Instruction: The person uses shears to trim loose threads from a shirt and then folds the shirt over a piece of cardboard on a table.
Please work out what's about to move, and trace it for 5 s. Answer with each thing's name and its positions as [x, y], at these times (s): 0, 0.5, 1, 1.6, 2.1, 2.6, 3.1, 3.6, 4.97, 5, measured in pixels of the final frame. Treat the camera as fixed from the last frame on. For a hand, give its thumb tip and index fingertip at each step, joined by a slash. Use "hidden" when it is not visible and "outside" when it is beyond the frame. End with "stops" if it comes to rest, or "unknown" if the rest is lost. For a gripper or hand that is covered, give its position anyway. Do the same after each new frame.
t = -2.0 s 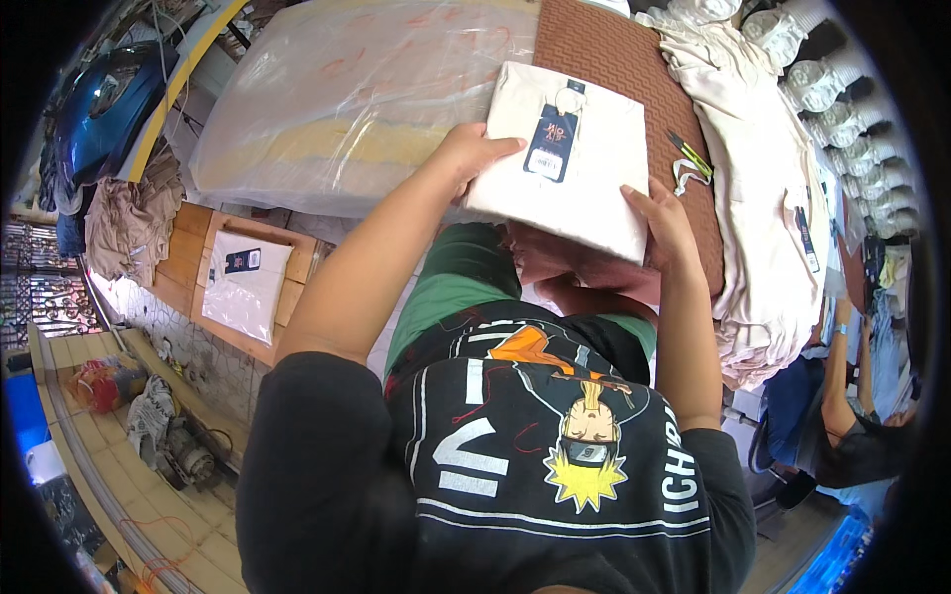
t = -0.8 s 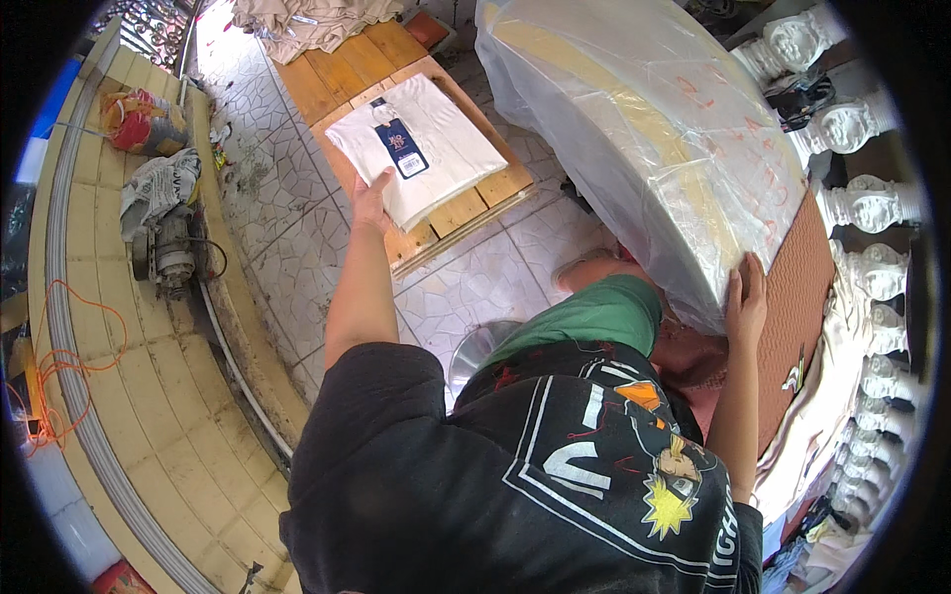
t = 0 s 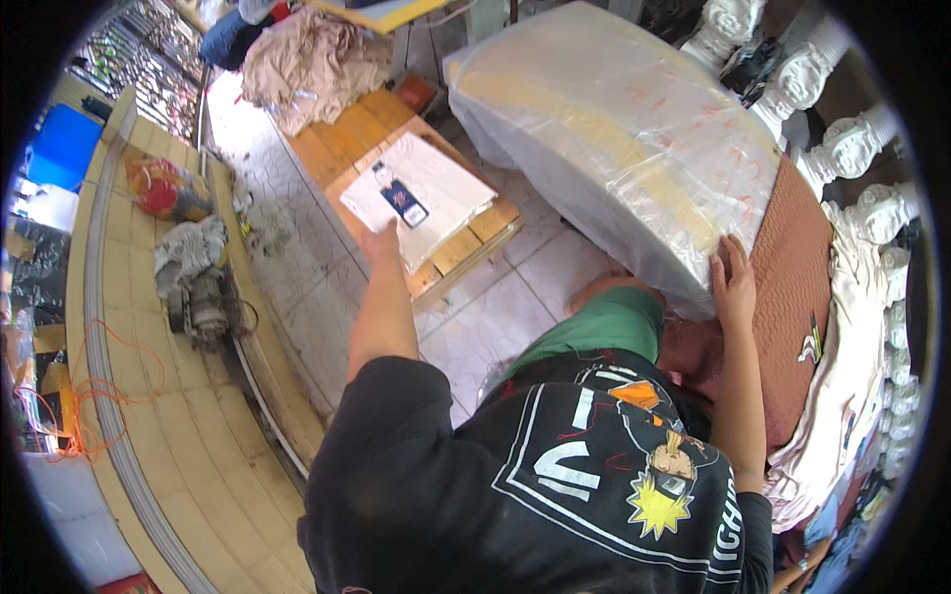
folded shirt in clear plastic bag: [418, 196] [433, 182] stops
yellow-green thread shears: [813, 340] [813, 340] [813, 340] [813, 340] [813, 340] [808, 340] [823, 329] [861, 347] [823, 525] [822, 524]
left hand: [395, 217]/[379, 222] [407, 98]/[395, 88] outside unknown
right hand: [718, 257]/[727, 239] [741, 553]/[726, 524] unknown

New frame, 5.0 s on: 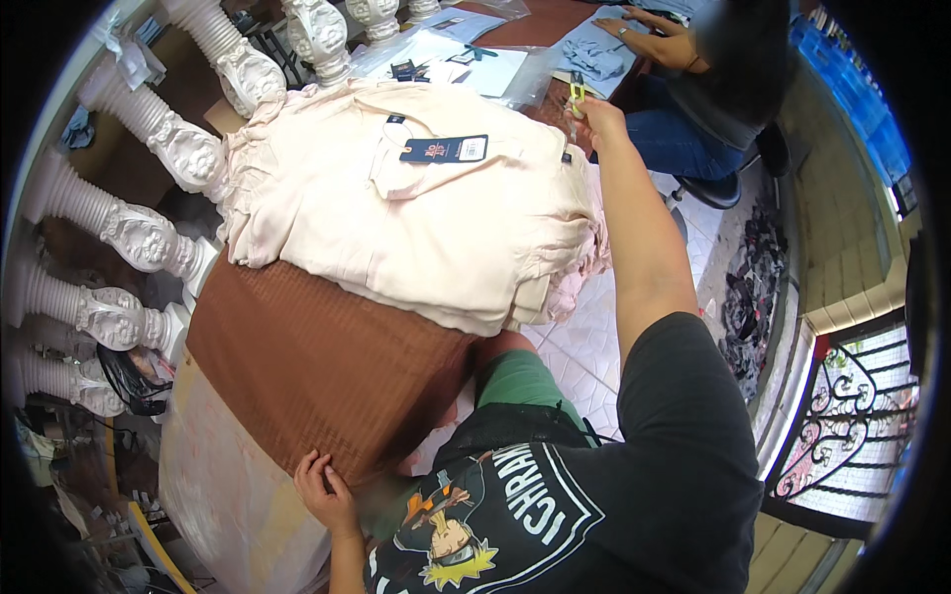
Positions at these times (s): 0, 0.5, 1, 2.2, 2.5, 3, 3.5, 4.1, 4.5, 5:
yellow-green thread shears: [576, 94] [543, 119] hidden hidden hidden hidden [520, 80] [331, 317] [353, 294] [358, 292]
cream shirt with navy hang tag: [416, 196] [416, 196] [395, 208] [250, 354] [367, 397] [364, 406] [370, 402] [364, 428] stops
right hand: [575, 99]/[570, 94] [553, 121]/[555, 124] [444, 111]/[449, 105] [142, 312]/[167, 308] [453, 119]/[454, 112] [564, 115]/[578, 113] [505, 99]/[493, 80] [321, 351]/[322, 345] [330, 307]/[347, 304] [323, 314]/[326, 306]

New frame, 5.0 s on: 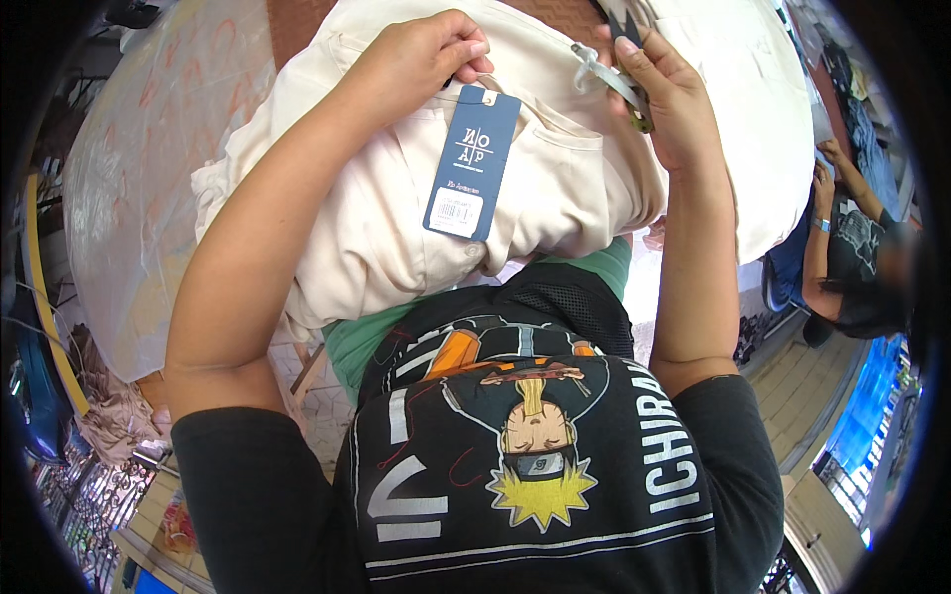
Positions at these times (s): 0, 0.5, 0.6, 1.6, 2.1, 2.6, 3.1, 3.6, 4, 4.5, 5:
yellow-green thread shears: [629, 62] [512, 70] [510, 69] [543, 56] [538, 57] [536, 66] [534, 69] [537, 4] [461, 38] [451, 53] [444, 60]
cream shirt with navy hang tag: [443, 178] [438, 185] [437, 185] [437, 184] [437, 185] [436, 184] [435, 186] [406, 178] [421, 170] stops
left hand: [472, 43]/[471, 51] [475, 43]/[472, 50] [477, 45]/[475, 51] [483, 54]/[480, 63] [481, 59]/[481, 65] [487, 59]/[480, 68] [484, 55]/[477, 62] [134, 395]/[134, 407] [408, 60]/[420, 40] [409, 63]/[413, 48] [414, 51]/[409, 41]
right hand: [616, 43]/[597, 34] [494, 76]/[498, 50] [491, 77]/[496, 54] [527, 71]/[535, 49] [508, 62]/[515, 52] [527, 75]/[535, 65] [525, 73]/[532, 63] [523, 11]/outside [461, 46]/[461, 38] [456, 61]/[456, 54] [453, 71]/[453, 61]

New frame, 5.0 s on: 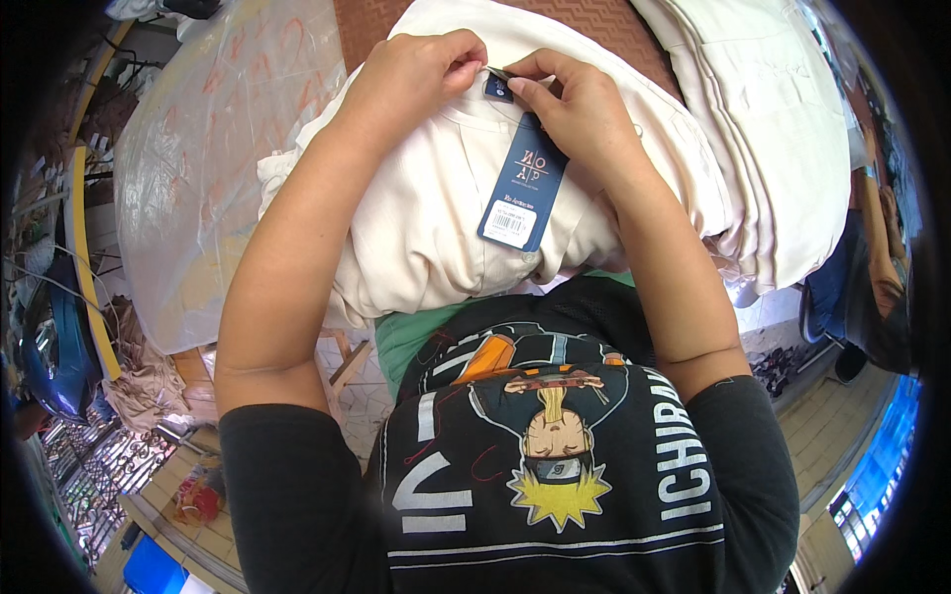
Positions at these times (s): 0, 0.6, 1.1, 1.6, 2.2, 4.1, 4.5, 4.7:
yellow-green thread shears: [507, 76] [543, 48] [710, 33] [864, 259] [818, 181] hidden hidden hidden
cream shirt with navy hang tag: [483, 178] [473, 174] [469, 193] [499, 192] [479, 187] [500, 158] [512, 168] [524, 169]
left hand: [479, 66]/[474, 55] [389, 63]/[403, 56] [161, 361]/[155, 365] [306, 196]/[301, 172] [346, 286]/[336, 270] [382, 56]/[372, 39] [348, 63]/[336, 52] [581, 158]/[545, 134]
right hand: [515, 87]/[515, 77] [538, 59]/[542, 44] [715, 42]/[708, 17] [860, 261]/[864, 242] [810, 196]/[817, 175] [680, 204]/[677, 195] [601, 233]/[601, 220] [667, 205]/[669, 193]

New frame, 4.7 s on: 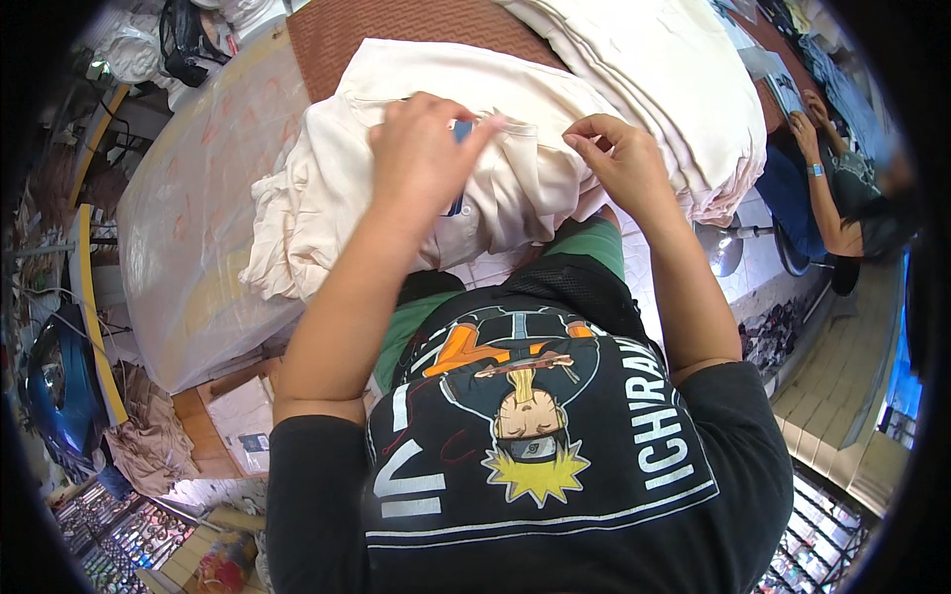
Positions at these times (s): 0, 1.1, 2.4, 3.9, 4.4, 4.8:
cream shirt with navy hang tag: [461, 163] [456, 153] [445, 157] [422, 9] [440, 37] outside
left hand: [486, 124]/[459, 118] [505, 126]/[502, 143] [338, 110]/[335, 92] unknown
right hand: [570, 142]/[572, 136] [534, 116]/[537, 112] [584, 119]/[581, 116] unknown

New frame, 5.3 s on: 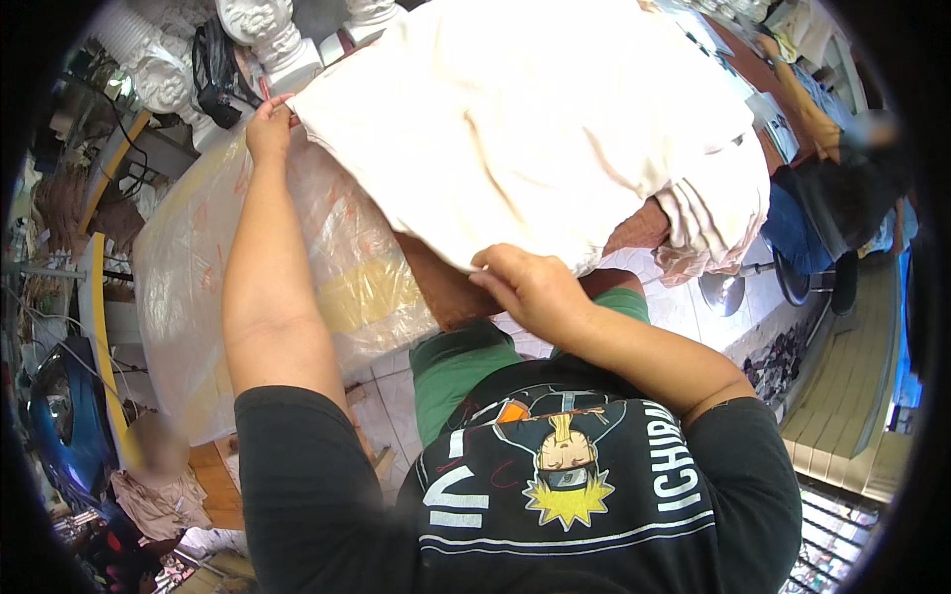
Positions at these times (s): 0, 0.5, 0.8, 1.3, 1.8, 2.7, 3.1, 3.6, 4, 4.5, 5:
cream shirt with navy hang tag: [520, 126] [405, 174] [408, 193] [482, 194] [548, 188] [453, 175] [435, 173] [483, 167] [506, 177] [538, 149] [559, 143]
left hand: [287, 100]/[290, 93] [208, 129]/[209, 122] [197, 197]/[189, 192] [336, 367]/[324, 382] [200, 377]/[210, 360] [282, 96]/[276, 98] [250, 62]/[233, 69] outside [481, 0]/outside outside [538, 25]/[548, 9]
right hand: [478, 279]/[483, 270] [326, 367]/[314, 340] [428, 257]/[412, 235] [664, 144]/[684, 135] [716, 179]/[716, 181] [556, 44]/[567, 39] [511, 17]/[524, 7] outside [614, 44]/[617, 49] [638, 135]/[643, 136] [647, 121]/[648, 122]

